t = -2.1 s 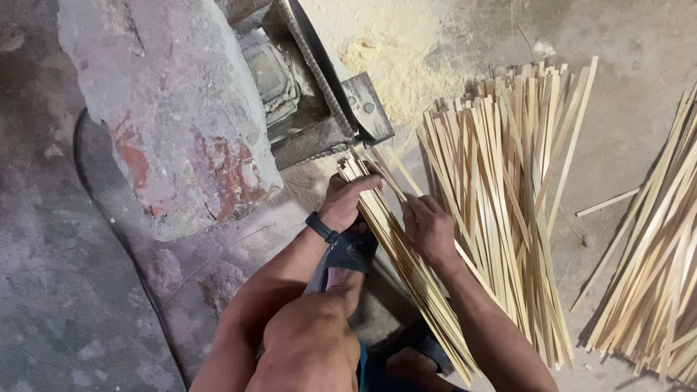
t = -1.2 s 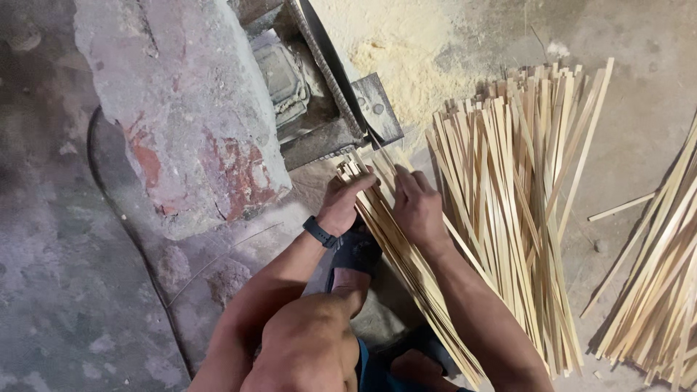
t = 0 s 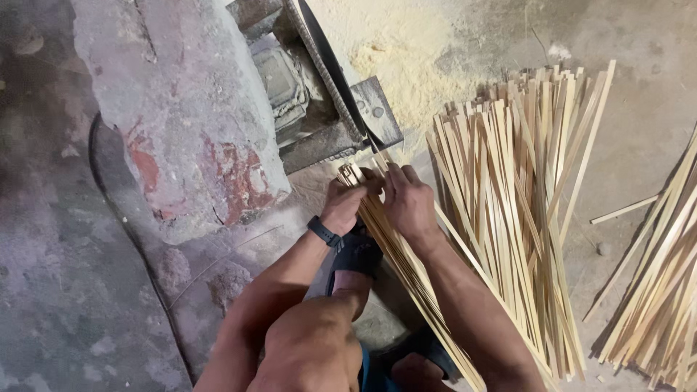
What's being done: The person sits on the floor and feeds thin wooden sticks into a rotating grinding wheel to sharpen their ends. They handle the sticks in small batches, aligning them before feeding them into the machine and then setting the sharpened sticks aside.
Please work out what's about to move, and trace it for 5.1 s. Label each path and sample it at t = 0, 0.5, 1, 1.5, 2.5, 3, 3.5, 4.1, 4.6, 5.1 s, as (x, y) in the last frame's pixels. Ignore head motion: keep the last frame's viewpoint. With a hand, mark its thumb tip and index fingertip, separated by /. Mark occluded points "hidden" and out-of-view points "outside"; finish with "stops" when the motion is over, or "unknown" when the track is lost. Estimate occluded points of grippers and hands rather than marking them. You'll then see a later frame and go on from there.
left hand: (373, 185)/(376, 180) (379, 182)/(385, 176) (372, 196)/(372, 187) (366, 182)/(369, 176) (381, 185)/(381, 179) (375, 187)/(379, 185) (383, 186)/(382, 181) (377, 186)/(379, 180) (377, 193)/(381, 175) (384, 190)/(362, 202)
right hand: (390, 176)/(390, 165) (415, 211)/(410, 219) (408, 200)/(406, 187) (386, 170)/(386, 154) (415, 200)/(413, 187) (398, 180)/(396, 168) (404, 214)/(407, 202) (406, 191)/(402, 186) (397, 184)/(395, 176) (396, 220)/(401, 197)

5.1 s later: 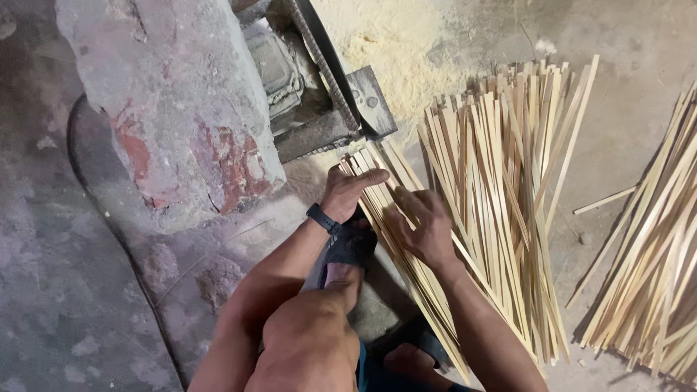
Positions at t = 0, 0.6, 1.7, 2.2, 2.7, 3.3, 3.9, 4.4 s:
small bundle of wooden sticks: (412, 268) (410, 266) (408, 268) (407, 260) (403, 255) (408, 258) (405, 256) (412, 258)
left hand: (378, 181)/(356, 193) (368, 196)/(375, 172) (370, 182)/(372, 180) (367, 177)/(365, 172) (366, 174)/(368, 167) (372, 169)/(371, 171) (369, 171)/(371, 167) (381, 168)/(380, 163)
right hand: (391, 209)/(396, 186) (404, 190)/(401, 178) (398, 215)/(402, 201) (403, 192)/(403, 183) (384, 164)/(384, 155) (403, 205)/(402, 196) (383, 153)/(379, 145) (400, 192)/(400, 183)

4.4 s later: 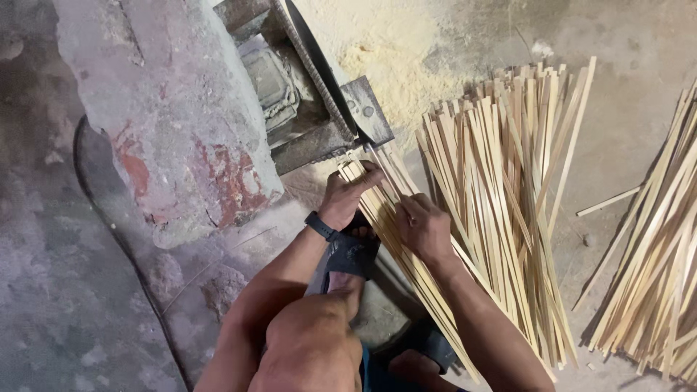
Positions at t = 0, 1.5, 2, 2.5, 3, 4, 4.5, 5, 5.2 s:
left hand: (379, 178)/(378, 174) (373, 181)/(373, 176) (365, 195)/(370, 179) (366, 195)/(369, 182) (366, 193)/(336, 182) (364, 186)/(366, 186) (370, 190)/(373, 178) (374, 190)/(368, 185) (365, 185)/(374, 181)
right hand: (398, 203)/(398, 193) (402, 211)/(407, 196) (389, 184)/(389, 170) (395, 195)/(397, 191) (387, 180)/(398, 185) (405, 194)/(400, 186) (396, 187)/(390, 176) (402, 216)/(408, 201) (408, 214)/(405, 209)

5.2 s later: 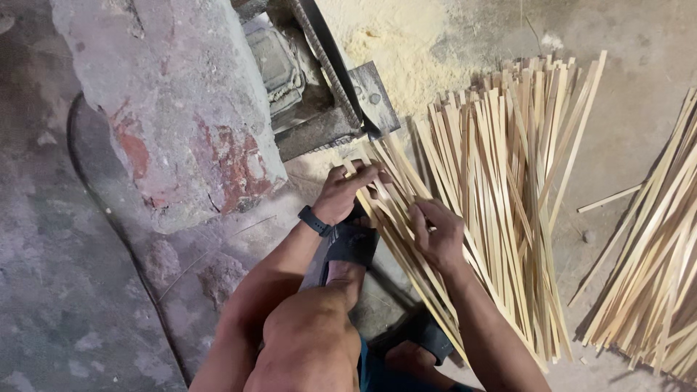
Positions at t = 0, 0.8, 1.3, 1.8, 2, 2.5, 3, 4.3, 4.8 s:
small bundle of wooden sticks: (412, 266) (408, 264) (415, 264) (416, 261) (415, 258) (417, 259) (417, 259) (425, 259) (420, 256)
left hand: (370, 172)/(379, 169) (367, 164)/(372, 161) (374, 164)/(380, 159) (369, 177)/(363, 174) (359, 168)/(362, 161) (370, 170)/(372, 165) (373, 171)/(375, 161) (378, 173)/(379, 169) (380, 166)/(379, 161)
right hand: (414, 203)/(410, 198) (389, 161)/(390, 150) (411, 194)/(410, 180) (418, 193)/(413, 177) (414, 190)/(410, 169) (402, 177)/(393, 152) (411, 192)/(412, 181) (399, 178)/(396, 165) (409, 185)/(407, 172)

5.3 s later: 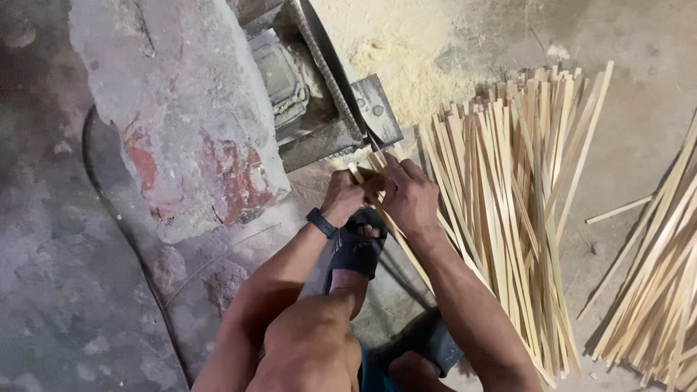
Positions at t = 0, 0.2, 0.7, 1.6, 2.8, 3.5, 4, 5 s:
large bundle of wooden sticks: (504, 220) (504, 220) (504, 220) (516, 252) (544, 272) (556, 288) (557, 291) outside
left hand: (376, 181)/(380, 181) (380, 194)/(376, 187) (388, 174)/(394, 176) (502, 263)/(503, 244) (546, 330)/(531, 280) (555, 337)/(533, 305) (564, 338)/(535, 312) outside
right hand: (391, 173)/(386, 155) (421, 209)/(417, 191) (402, 196)/(403, 183) (449, 266)/(433, 265) (536, 333)/(513, 298) (549, 347)/(533, 308) (551, 347)/(532, 307) outside

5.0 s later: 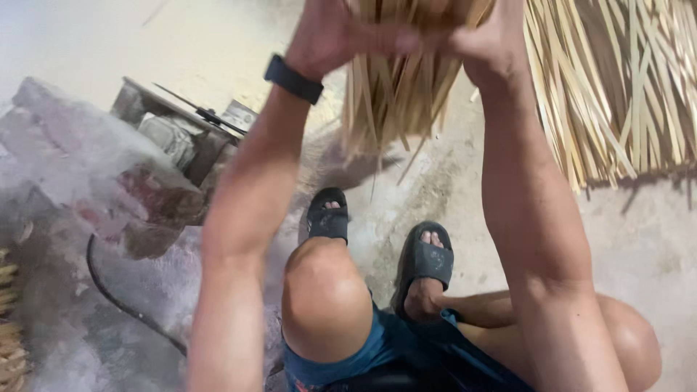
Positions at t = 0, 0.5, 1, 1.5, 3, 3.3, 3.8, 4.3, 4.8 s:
large bundle of wooden sticks: (405, 49) (387, 43) (398, 73) (403, 211) (338, 277) stops
small bundle of wooden sticks: hidden hidden hidden hidden hidden (348, 242) (384, 216) (406, 194) (343, 220)
left hand: (402, 58)/outside (381, 87)/outside (391, 82)/(372, 29) (350, 198)/(351, 185) (226, 236)/(221, 229) (210, 234)/(205, 227) (239, 225)/(235, 218) (299, 208)/(283, 185) (295, 185)/(301, 179)
right hand: (436, 40)/(443, 6) (392, 93)/outside (391, 100)/(396, 22) (372, 194)/(374, 179) (246, 214)/(246, 198) (260, 238)/(256, 215) (374, 231)/(378, 216) (399, 221)/(406, 195) (336, 234)/(344, 201)

